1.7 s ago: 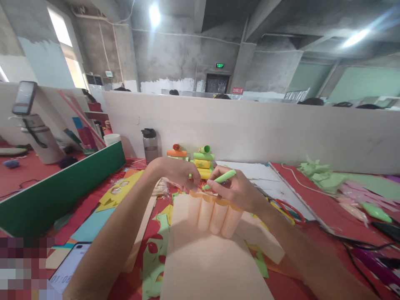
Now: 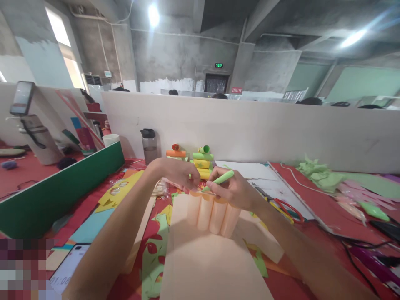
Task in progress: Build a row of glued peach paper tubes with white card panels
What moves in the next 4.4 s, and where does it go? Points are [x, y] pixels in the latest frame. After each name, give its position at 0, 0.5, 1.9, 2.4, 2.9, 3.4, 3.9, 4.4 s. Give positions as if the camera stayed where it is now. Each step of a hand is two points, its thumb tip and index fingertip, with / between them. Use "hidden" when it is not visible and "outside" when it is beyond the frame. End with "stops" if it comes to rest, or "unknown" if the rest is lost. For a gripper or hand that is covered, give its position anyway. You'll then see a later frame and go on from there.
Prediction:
light green pen: [219, 180] [230, 173] [235, 182] [234, 175] [232, 181] [228, 184] [230, 180] [230, 181]
thin wooden stick: [208, 193] hidden [207, 179] [215, 173] [210, 180] stops
right hand: [206, 183]/[213, 187] [217, 173]/[214, 177] [222, 183]/[221, 184] [225, 176]/[221, 174] [224, 184]/[218, 184] [222, 188]/[213, 187] [224, 185]/[217, 186] [224, 184]/[215, 184]

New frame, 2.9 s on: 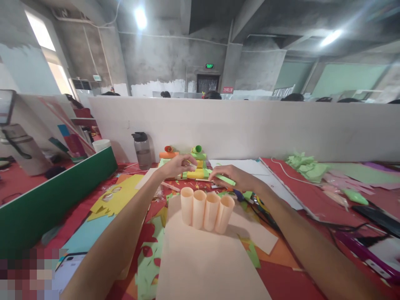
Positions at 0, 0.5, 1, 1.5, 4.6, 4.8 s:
left hand: [196, 170]/[196, 166] [202, 173]/[202, 170] [201, 170]/[200, 167] [204, 171]/[202, 168] [192, 182]/[190, 184] [192, 176]/[189, 181]
right hand: [215, 182]/[210, 183] [214, 186]/[205, 185] [215, 183]/[209, 185] [215, 182]/[207, 183] [214, 197]/[216, 197] [214, 195]/[215, 196]

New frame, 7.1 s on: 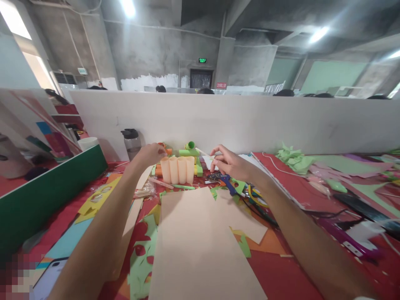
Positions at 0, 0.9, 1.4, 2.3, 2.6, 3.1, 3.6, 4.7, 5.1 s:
thin wooden stick: [206, 155] [205, 167] [203, 160] [197, 164] [198, 164] [192, 166] [185, 164] [173, 185] [172, 190]
teal-handled cutting pliers: hidden hidden hidden [265, 210] [271, 201] [243, 198] [208, 209] [202, 193] [205, 193]
yellow-handled scissors: [252, 196] [256, 197] [257, 197] hidden hidden [260, 198] stops
right hand: [213, 163]/[212, 159] [209, 159]/[207, 161] [246, 192]/[243, 182] unknown

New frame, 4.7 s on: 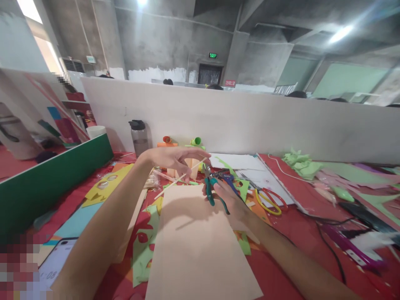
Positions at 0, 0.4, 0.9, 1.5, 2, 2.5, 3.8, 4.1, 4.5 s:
teal-handled cutting pliers: [212, 187] [214, 188] [213, 188] [213, 185] [216, 182] [220, 178] [209, 200] [208, 214] [208, 214]
left hand: [191, 175]/[213, 156] [193, 179]/[215, 163] [192, 182]/[215, 167] [194, 179]/[217, 168] [198, 182]/[217, 172] [208, 175]/[222, 167] [198, 172]/[211, 167] [195, 183]/[206, 185] [200, 197]/[209, 199]
right hand: [214, 183]/[204, 188] [213, 183]/[204, 187] [214, 184]/[204, 188] [212, 183]/[207, 188] [211, 184]/[212, 192] [217, 180]/[211, 175] [205, 209]/[206, 197] [205, 196]/[207, 193] [210, 190]/[205, 191]

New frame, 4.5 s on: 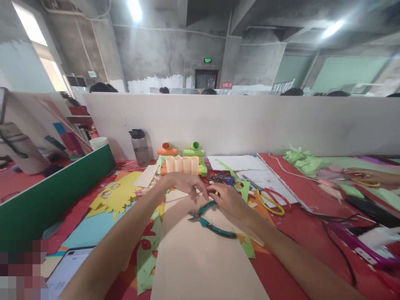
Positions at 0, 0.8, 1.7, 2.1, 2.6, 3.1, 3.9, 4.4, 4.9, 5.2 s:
short wooden stick piece: hidden [211, 147] [218, 144] [221, 142] [224, 142] [222, 144] [221, 144] [219, 145] [217, 147] hidden
left hand: [200, 201]/[209, 203] [170, 154]/[170, 156] [170, 158]/[170, 160] [171, 158]/[170, 160] [172, 159]/[170, 159] [171, 160]/[168, 160] [169, 160]/[170, 160] [169, 160]/[169, 159] [171, 153]/[170, 153] [187, 163]/[188, 164]
right hand: [210, 193]/[205, 195] [205, 147]/[204, 148] [213, 145]/[213, 146] [216, 143]/[217, 144] [218, 143]/[218, 145] [216, 144]/[216, 146] [216, 146]/[217, 147] [214, 147]/[215, 149] [212, 150]/[213, 153] [207, 188]/[203, 182]

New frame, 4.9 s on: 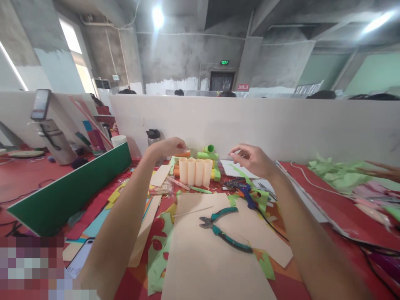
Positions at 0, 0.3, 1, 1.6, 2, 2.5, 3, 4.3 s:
short wooden stick piece: [236, 152] hidden hidden [204, 188] [203, 186] [203, 187] hidden hidden
teal-handled cutting pliers: [222, 226] [222, 226] [219, 203] [219, 208] [219, 208] [220, 208] [219, 206] [217, 204]
left hand: [186, 154]/[185, 155] [202, 166]/[203, 167] [196, 179]/[189, 180] [206, 187]/[206, 192] [208, 187]/[207, 191] [207, 187]/[207, 191] [206, 188]/[207, 192] [202, 187]/[205, 190]
right hand: [230, 155]/[230, 157] [222, 194]/[217, 187] [218, 208]/[218, 207] [215, 199]/[211, 205] [215, 200]/[207, 197] [214, 200]/[206, 195] [214, 200]/[207, 195] [214, 197]/[212, 206]

